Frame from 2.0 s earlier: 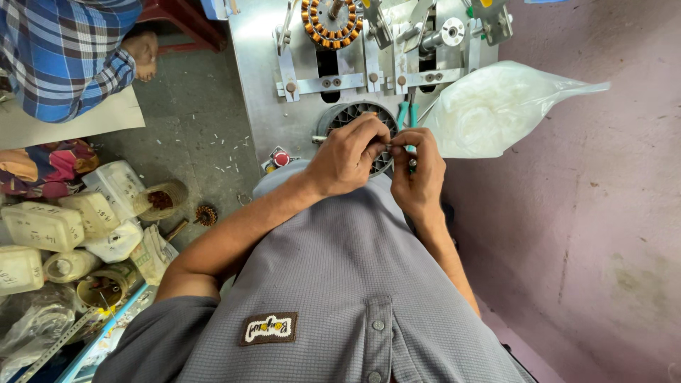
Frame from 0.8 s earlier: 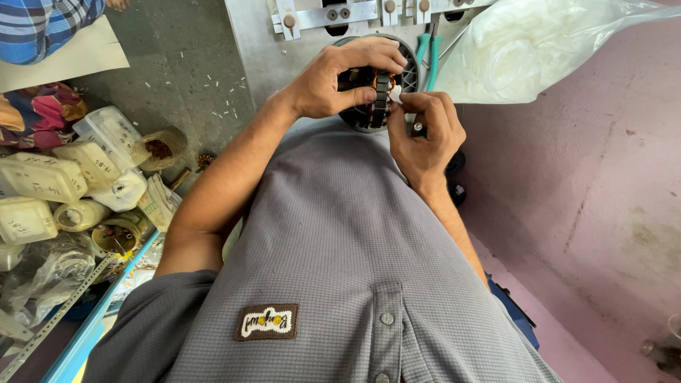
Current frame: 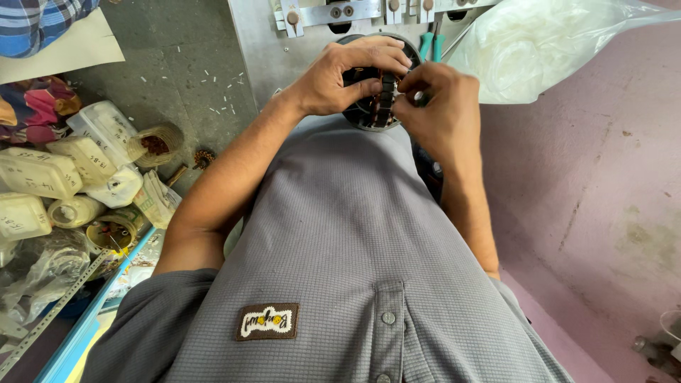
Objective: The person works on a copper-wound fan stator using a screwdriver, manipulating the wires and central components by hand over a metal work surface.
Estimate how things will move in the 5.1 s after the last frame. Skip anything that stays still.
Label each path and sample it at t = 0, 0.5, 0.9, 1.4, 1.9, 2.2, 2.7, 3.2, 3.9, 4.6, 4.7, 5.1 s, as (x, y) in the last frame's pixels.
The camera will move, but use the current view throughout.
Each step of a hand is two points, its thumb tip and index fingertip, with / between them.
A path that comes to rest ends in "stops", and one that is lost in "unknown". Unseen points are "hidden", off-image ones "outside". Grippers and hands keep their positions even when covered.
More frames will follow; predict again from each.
green-handled screwdriver: (419, 97) (441, 83) (437, 78) (449, 91) (450, 95) (451, 109) (388, 136) (429, 113) (459, 94) (421, 100) (454, 94) (487, 89)
left hand: (386, 93)/(401, 74) (383, 109)/(406, 64) (378, 109)/(404, 66) (386, 145)/(417, 37) (391, 129)/(419, 45) (390, 134)/(415, 37) (383, 99)/(406, 74) (384, 101)/(402, 79) (385, 89)/(403, 76) (390, 91)/(407, 66) (390, 89)/(407, 64) (382, 71)/(400, 53)
right hand: (401, 97)/(406, 88) (401, 98)/(407, 87) (396, 97)/(411, 85) (437, 94)/(451, 53) (455, 83)/(471, 74) (424, 102)/(475, 99) (377, 129)/(363, 132) (415, 112)/(451, 128) (438, 89)/(475, 88) (419, 96)/(434, 80) (438, 88)/(468, 76) (504, 57)/(500, 50)

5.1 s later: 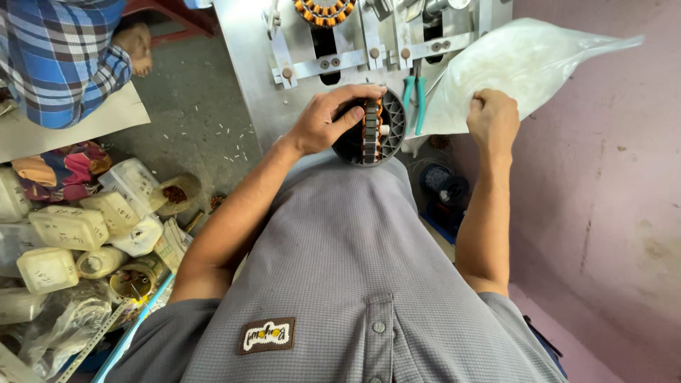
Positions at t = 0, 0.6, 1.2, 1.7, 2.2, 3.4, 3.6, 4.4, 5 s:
green-handled screwdriver: (458, 116) (494, 110) (429, 159) (419, 149) (414, 149) (398, 145) (406, 131) (418, 114) (438, 121)
small white insulation strip: hidden hidden (401, 130) (389, 138) (388, 127) hidden hidden hidden hidden
left hand: (365, 109)/(379, 93) (365, 102)/(375, 92) (399, 130)/(396, 120) (379, 137)/(385, 131) (375, 128)/(373, 117) (370, 125)/(385, 113) (369, 126)/(385, 114) (366, 143)/(383, 104) (376, 166)/(387, 81)
right hand: (474, 90)/(470, 84) (488, 96)/(491, 98) (404, 135)/(405, 130) (395, 140)/(401, 134) (395, 128)/(397, 124) (383, 130)/(386, 127) (389, 130)/(388, 123) (381, 128)/(390, 121) (447, 114)/(456, 107)

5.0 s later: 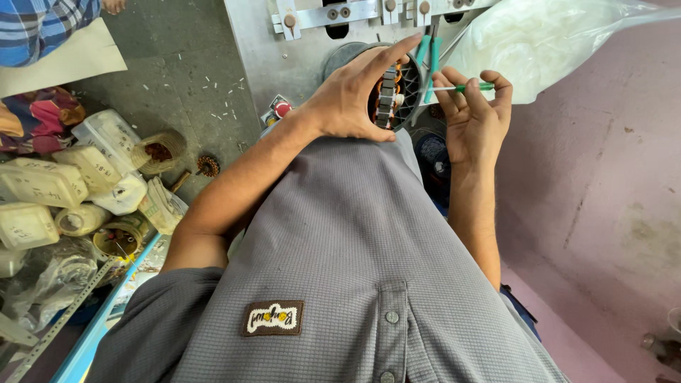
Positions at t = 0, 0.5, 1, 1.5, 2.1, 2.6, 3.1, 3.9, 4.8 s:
green-handled screwdriver: (462, 88) (451, 110) (426, 126) (429, 120) (451, 88) (426, 95) hidden hidden (502, 111)
left hand: (390, 138)/(413, 38) (396, 127)/(411, 50) (384, 94)/(403, 70) (387, 102)/(402, 82) (389, 96)/(407, 63) (391, 97)/(403, 58) (378, 65)/(395, 29) (376, 60)/(389, 32) (414, 107)/(420, 80)
right hand: (473, 81)/(484, 73) (431, 105)/(481, 100) (410, 115)/(439, 142) (411, 110)/(441, 132) (430, 85)/(466, 85) (418, 96)/(437, 94) (517, 67)/(504, 64) (512, 52)/(507, 71) (470, 90)/(488, 86)

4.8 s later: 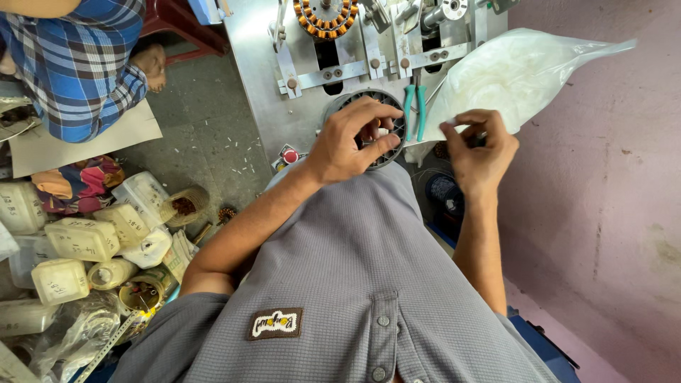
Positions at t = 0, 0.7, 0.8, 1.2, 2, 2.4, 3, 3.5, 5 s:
green-handled screwdriver: (476, 139) (428, 155) (423, 155) (419, 146) (413, 166) (408, 166) (401, 155) (423, 129) (427, 140)
small white insulation strip: (449, 123) (394, 136) (391, 142) (389, 132) (388, 142) (385, 140) (382, 138) hidden hidden
left hand: (394, 138)/(396, 117) (385, 141)/(384, 136) (382, 143)/(383, 137) (386, 140)/(382, 123) (383, 154)/(385, 102) (373, 156)/(371, 102) (373, 135)/(388, 119) (373, 151)/(388, 123) (382, 162)/(384, 100)
right hand: (446, 125)/(460, 120) (396, 143)/(401, 138) (397, 143)/(400, 138) (397, 134)/(403, 129) (390, 145)/(396, 143) (389, 145)/(393, 142) (389, 143)/(389, 142) (392, 141)/(396, 133) (414, 138)/(450, 131)

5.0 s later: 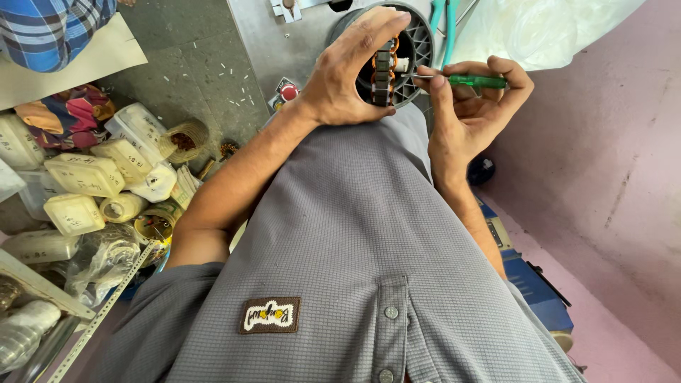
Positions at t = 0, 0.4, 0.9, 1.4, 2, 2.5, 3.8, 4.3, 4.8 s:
green-handled screwdriver: (455, 79) (450, 80) (454, 82) (456, 88) (412, 106) (413, 104) (448, 50) (442, 47) (529, 67)
left hand: (394, 105)/(402, 20) (390, 98)/(402, 24) (377, 78)/(395, 26) (373, 76)/(393, 28) (380, 82)/(397, 57) (380, 84)/(398, 57) (385, 75)/(405, 52) (384, 79)/(401, 12) (387, 75)/(401, 16)
right hand: (439, 76)/(488, 67) (433, 80)/(483, 66) (438, 80)/(485, 67) (433, 85)/(491, 73) (403, 99)/(429, 123) (404, 95)/(426, 117) (428, 52)/(459, 29) (422, 50)/(447, 9) (506, 46)/(523, 33)

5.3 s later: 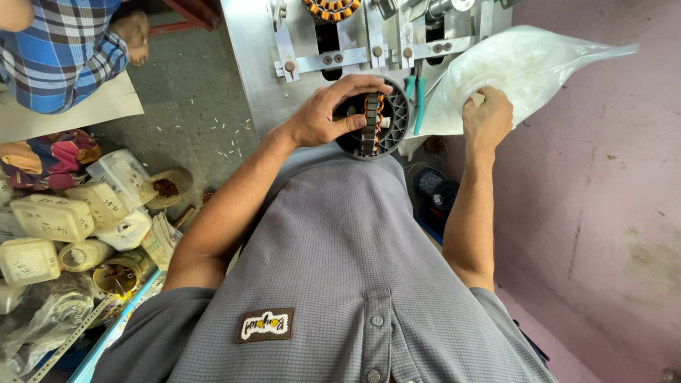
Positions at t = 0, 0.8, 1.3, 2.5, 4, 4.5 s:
green-handled screwdriver: (480, 113) (482, 104) (486, 109) hidden (431, 158) (413, 155)
small white insulation strip: hidden hidden hidden (479, 95) (394, 127) (390, 135)
left hand: (368, 124)/(380, 86) (367, 126)/(378, 87) (387, 135)/(390, 109) (381, 143)/(389, 123) (391, 132)/(389, 121) (378, 135)/(384, 132)
right hand: (471, 92)/(475, 85) (475, 99)/(472, 92) (477, 97)/(482, 87) (472, 87)/(475, 82) (403, 130)/(406, 125) (398, 135)/(400, 130)

